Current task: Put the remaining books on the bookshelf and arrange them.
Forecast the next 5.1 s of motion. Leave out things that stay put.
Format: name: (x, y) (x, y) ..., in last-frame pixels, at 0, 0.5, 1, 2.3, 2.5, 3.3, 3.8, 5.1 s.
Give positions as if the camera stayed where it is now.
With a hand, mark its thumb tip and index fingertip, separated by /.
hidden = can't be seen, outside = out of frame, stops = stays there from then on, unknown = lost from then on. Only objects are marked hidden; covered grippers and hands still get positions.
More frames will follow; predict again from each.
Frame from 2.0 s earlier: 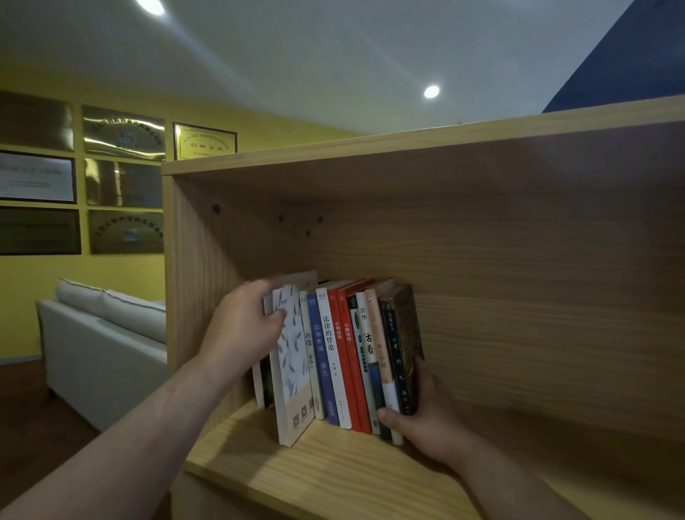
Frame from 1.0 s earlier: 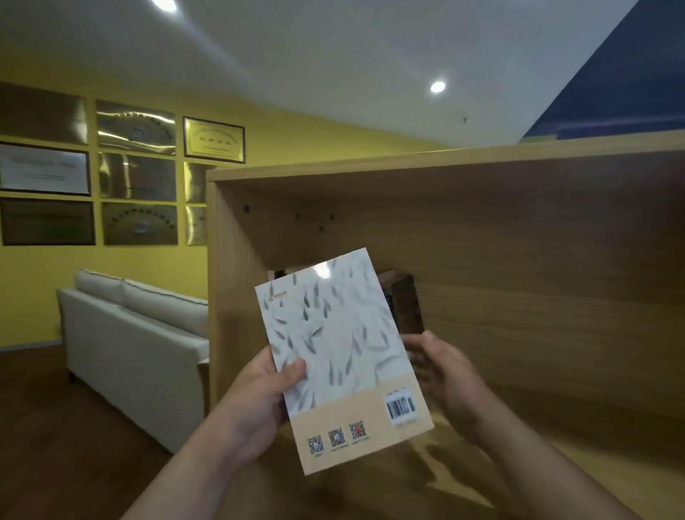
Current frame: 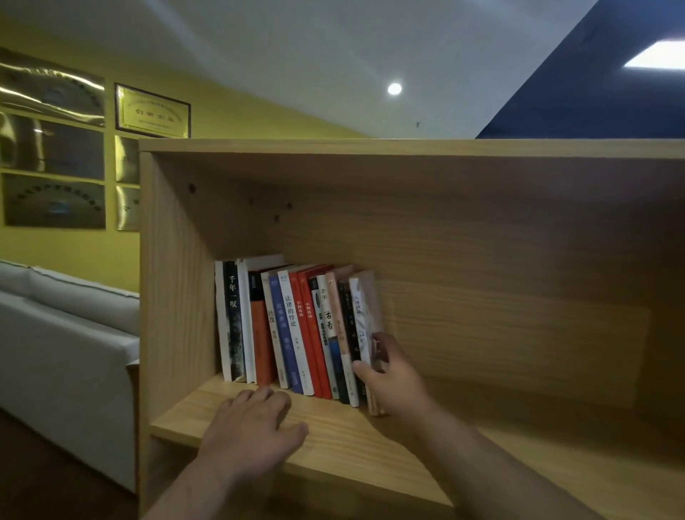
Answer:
white book with leaf pattern: (367, 338) (368, 335) (367, 334) (367, 332) (367, 333) (356, 333) hidden (350, 336)
plain white paperback: (247, 319) (247, 319) (248, 320) (234, 336) (231, 336) (253, 356) (345, 365) (363, 334)
left hand: (312, 418)/(298, 402) (302, 391)/(295, 367) (247, 292)/(233, 252) (224, 281)/(212, 254) (237, 313)/(224, 299) (233, 341)/(230, 327) (320, 359)/(316, 333) (289, 361)/(258, 332)
right hand: (356, 362)/(363, 335) (347, 366)/(361, 334) (346, 367)/(367, 334) (346, 368)/(366, 337) (346, 368)/(368, 337) (348, 354)/(358, 344) (389, 340)/(368, 360) (350, 368)/(373, 332)

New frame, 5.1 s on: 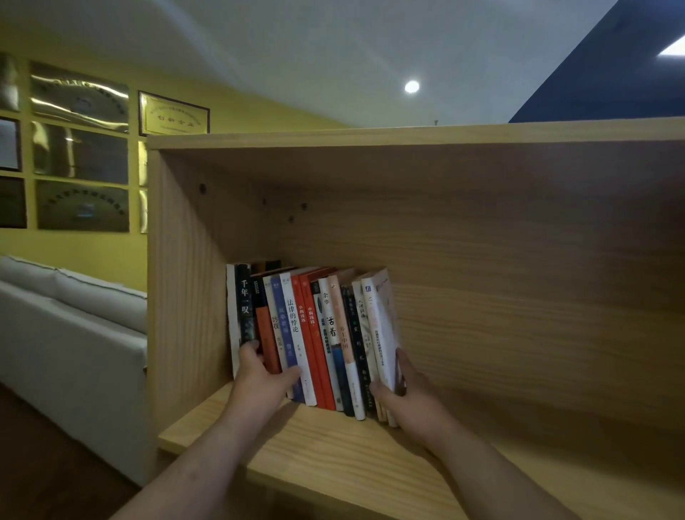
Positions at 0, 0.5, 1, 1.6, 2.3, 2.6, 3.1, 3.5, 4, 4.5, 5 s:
plain white paperback: (382, 343) (376, 342) (376, 340) (375, 341) (377, 341) (376, 341) (369, 341) stops
gray and red cityscape book: (232, 319) (232, 319) (232, 326) (232, 334) (207, 347) (199, 345) (172, 364) (267, 380) (420, 365) (402, 338) (383, 348)
left hand: (303, 371)/(271, 339) (299, 358)/(279, 322) (266, 300)/(247, 255) (232, 278)/(229, 275) (202, 305)/(182, 262) (183, 351)/(160, 313) (135, 372)/(120, 335) (215, 386)/(208, 351) (326, 366)/(332, 351) (291, 376)/(277, 356) (279, 348)/(260, 337)
right hand: (369, 380)/(393, 341) (355, 378)/(379, 336) (356, 377)/(378, 339) (357, 378)/(379, 338) (357, 380)/(379, 339) (364, 374)/(380, 337) (359, 376)/(379, 336) (386, 353)/(386, 343) (448, 372)/(442, 357) (392, 355)/(389, 349) (364, 387)/(382, 339)

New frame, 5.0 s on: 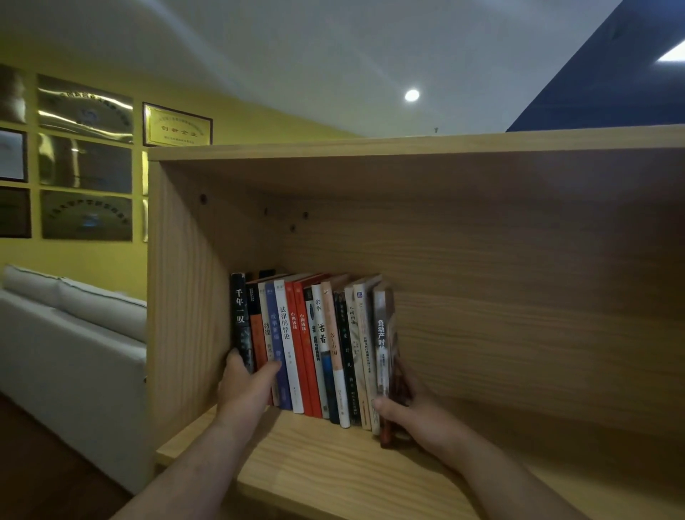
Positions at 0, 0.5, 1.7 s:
gray and red cityscape book: (385, 359) (385, 352) (377, 346)
left hand: (280, 359)/(261, 347) (294, 350)/(271, 336) (322, 385)/(263, 309)
right hand: (367, 400)/(384, 350) (362, 392)/(378, 347) (339, 401)/(375, 326)

